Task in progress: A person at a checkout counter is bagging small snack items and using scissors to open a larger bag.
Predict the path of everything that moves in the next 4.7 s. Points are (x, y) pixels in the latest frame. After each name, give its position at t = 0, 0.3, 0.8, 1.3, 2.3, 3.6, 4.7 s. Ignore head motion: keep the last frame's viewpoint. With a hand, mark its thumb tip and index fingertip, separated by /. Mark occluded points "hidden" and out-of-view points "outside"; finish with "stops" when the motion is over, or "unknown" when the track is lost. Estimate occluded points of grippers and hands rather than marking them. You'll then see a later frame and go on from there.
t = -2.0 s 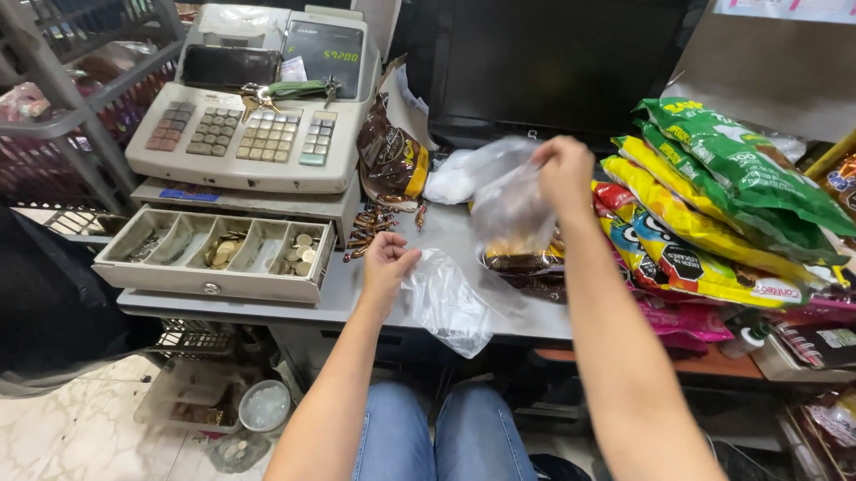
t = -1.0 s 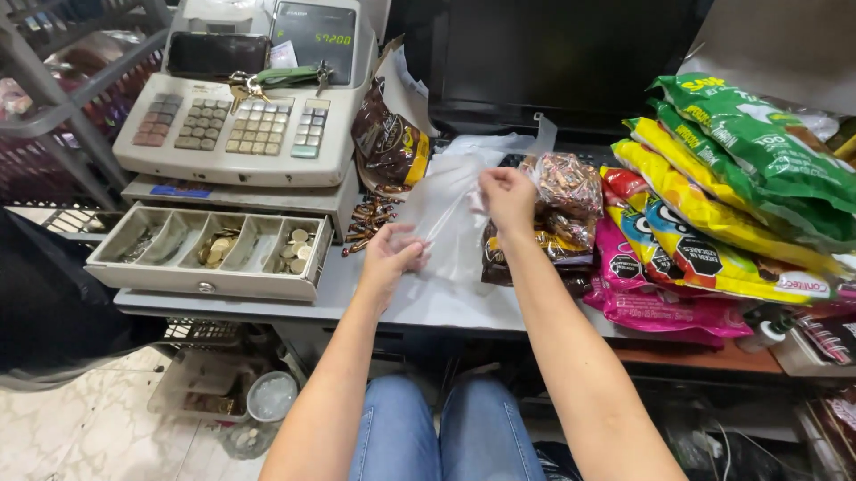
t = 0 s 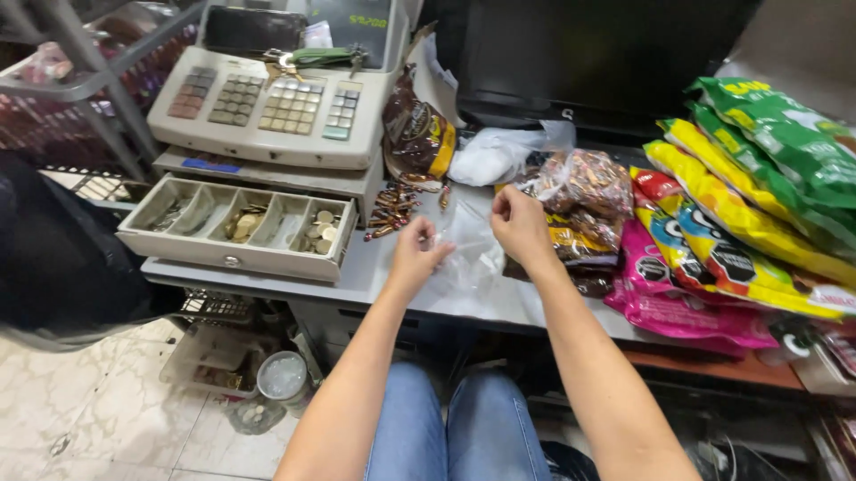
clear plastic bag: (465, 251) (455, 272) (449, 237) (459, 254) (471, 273) (476, 257) (470, 248)
bunch of copper-wrapped candies: (393, 207) (393, 207) (393, 207) (400, 219) (423, 213) stops
left hand: (457, 247)/(433, 240) (451, 236)/(429, 235) (425, 249)/(439, 245) (439, 251)/(449, 258) (445, 250)/(454, 242) (446, 268)/(459, 258) (446, 257)/(444, 218)
right hand: (494, 215)/(494, 211) (433, 265)/(437, 239) (447, 212)/(446, 191) (425, 213)/(423, 206) (429, 233)/(438, 230) (488, 169)/(487, 169) (491, 207)/(484, 205)

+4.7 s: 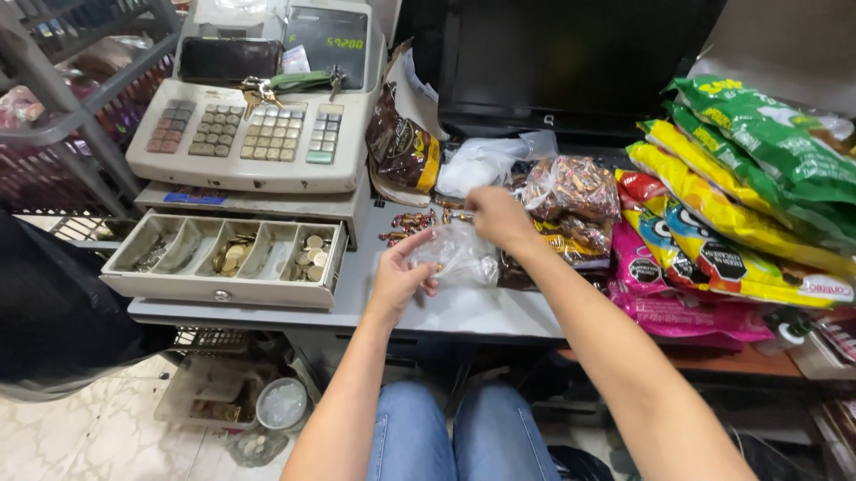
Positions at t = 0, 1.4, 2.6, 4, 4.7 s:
clear plastic bag: (459, 257) (459, 258) (458, 262) (454, 260) (430, 249)
left hand: (436, 268)/(431, 229) (439, 269)/(431, 229) (441, 270)/(436, 232) (429, 254)/(405, 212) (405, 258)/(395, 224)
right hand: (477, 214)/(470, 212) (460, 223)/(451, 210) (463, 225)/(460, 221) (424, 233)/(425, 216) (448, 240)/(446, 237)

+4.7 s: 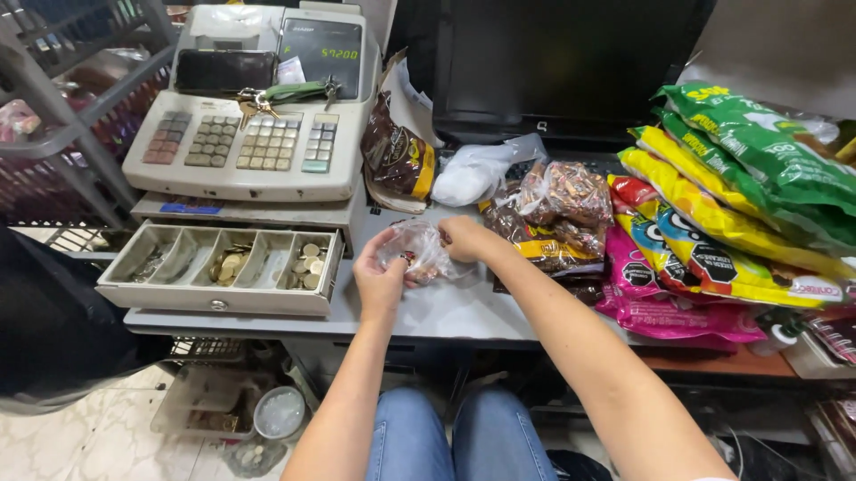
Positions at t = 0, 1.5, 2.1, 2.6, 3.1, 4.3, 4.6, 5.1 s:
clear plastic bag: (425, 255) (443, 263) (431, 263) (452, 261) (409, 212) (425, 233) (417, 219) (393, 217)
bunch of copper-wrapped candies: (405, 230) (405, 230) (411, 228) (404, 218) (399, 247) (412, 263) (409, 250) (378, 251)
left hand: (401, 264)/(391, 231) (421, 266)/(418, 230) (420, 265)/(410, 226) (420, 263)/(407, 225) (392, 204)/(380, 152) (415, 217)/(400, 174) (398, 208)/(380, 159) (380, 201)/(358, 151)
right hand: (444, 246)/(442, 243) (445, 211)/(441, 199) (437, 232)/(426, 228) (437, 211)/(448, 205) (445, 217)/(436, 204) (438, 180)/(443, 168) (447, 183)/(442, 171) (428, 234)/(425, 238)

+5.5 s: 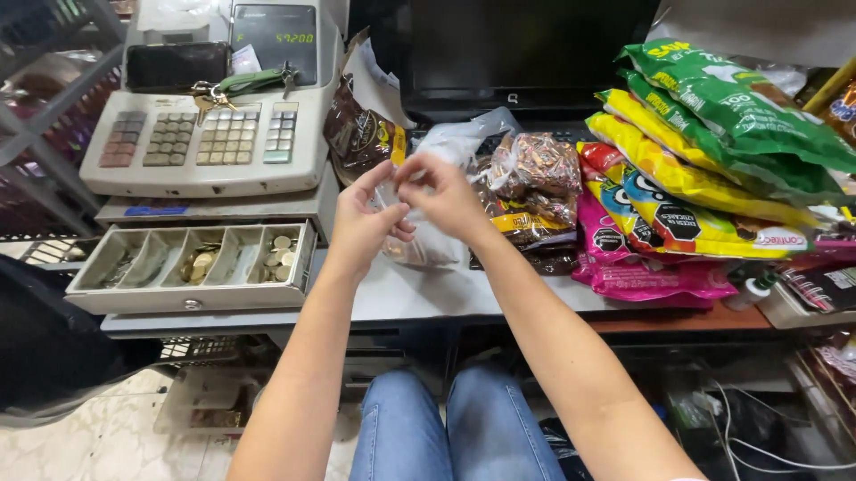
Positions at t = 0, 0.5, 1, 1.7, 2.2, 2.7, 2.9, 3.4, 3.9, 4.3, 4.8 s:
clear plastic bag: (421, 230) (346, 175) (394, 203) (369, 218) (378, 217) (401, 230) (405, 229) (394, 224) (406, 232) (407, 245) (408, 237)
bunch of copper-wrapped candies: (411, 251) (336, 216) (392, 233) (366, 252) (374, 252) (398, 256) (399, 254) (392, 248) (409, 251) (429, 263) hidden
left hand: (404, 206)/(388, 163) (341, 157)/(309, 89) (379, 193)/(364, 148) (350, 206)/(339, 161) (361, 202)/(351, 156) (382, 215)/(370, 175) (388, 208)/(370, 171) (362, 202)/(358, 170) (369, 204)/(387, 190) (437, 248)/(385, 203) (414, 251)/(417, 239)
right hand: (397, 189)/(398, 174) (374, 229)/(356, 220) (426, 215)/(428, 209) (393, 203)/(380, 181) (404, 219)/(405, 212) (415, 177)/(418, 171) (397, 191)/(389, 179) (377, 204)/(385, 205) (390, 193)/(393, 182) (392, 214)/(391, 215) (403, 233)/(404, 231)

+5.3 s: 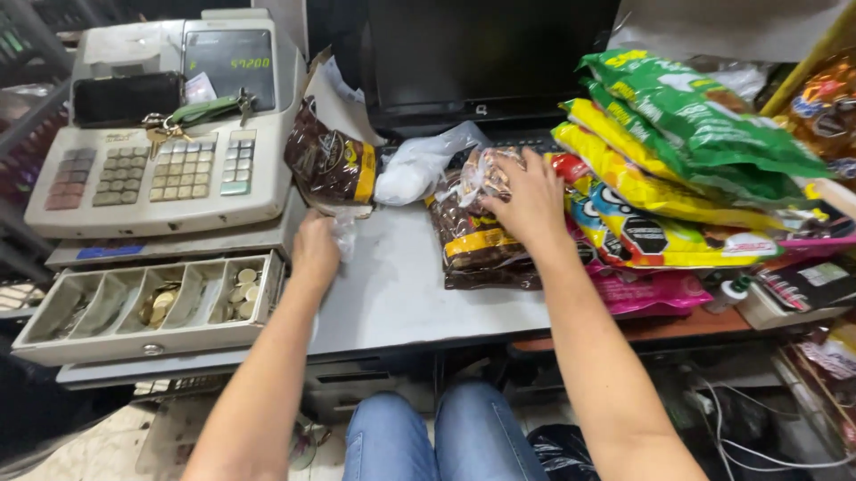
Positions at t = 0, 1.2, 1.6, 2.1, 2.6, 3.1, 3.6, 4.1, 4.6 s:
clear plastic bag: (341, 237) (316, 248) (326, 252) stops
small clear bag of candies: (492, 176) (343, 224) stops
small clear bag of candies: hidden (474, 191) (452, 194) (329, 212) (332, 207) hidden hidden hidden hidden
small clear bag of candies: hidden (524, 182) (524, 182) (524, 182) (523, 179) (320, 207) stops
small clear bag of candies: (518, 221) (518, 221) (518, 221) (518, 221) (518, 221) (518, 221) (504, 207) (340, 180) (311, 193)
left hand: (329, 232)/(336, 232) (329, 252)/(329, 251) (348, 259)/(341, 254) (347, 264)/(345, 246) (350, 264)/(345, 245) (345, 252)/(339, 249) (349, 260)/(339, 251) (341, 252)/(334, 246) (351, 269)/(314, 214)
right hand: (481, 204)/(494, 165) (405, 198)/(397, 179) (468, 202)/(452, 189) (344, 229)/(340, 212) (508, 195)/(497, 190) (323, 203)/(320, 203) (500, 219)/(502, 192) (386, 183)/(363, 153) (309, 202)/(311, 172)

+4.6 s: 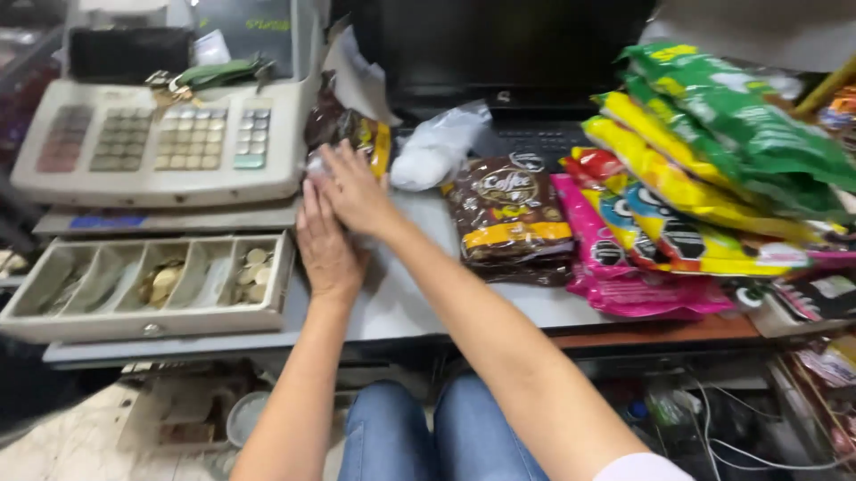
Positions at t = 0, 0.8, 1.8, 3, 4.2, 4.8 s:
open brown coffee candy bag: (348, 131) (335, 121) (384, 103) (476, 110) (406, 193) (441, 181)
small clear bag of candies: (329, 168) (324, 168) (332, 190) (349, 173) hidden (356, 179)
left hand: (357, 252)/(324, 192) (360, 247)/(345, 191) (415, 261)/(385, 196) (360, 181)/(361, 175) (404, 131)/(377, 113) (478, 290)/(407, 235)
right hand: (318, 179)/(321, 148) (328, 132)/(344, 119) (388, 59)/(389, 65) (509, 61)/(510, 59) (390, 247)/(431, 167) (459, 135)/(455, 123)

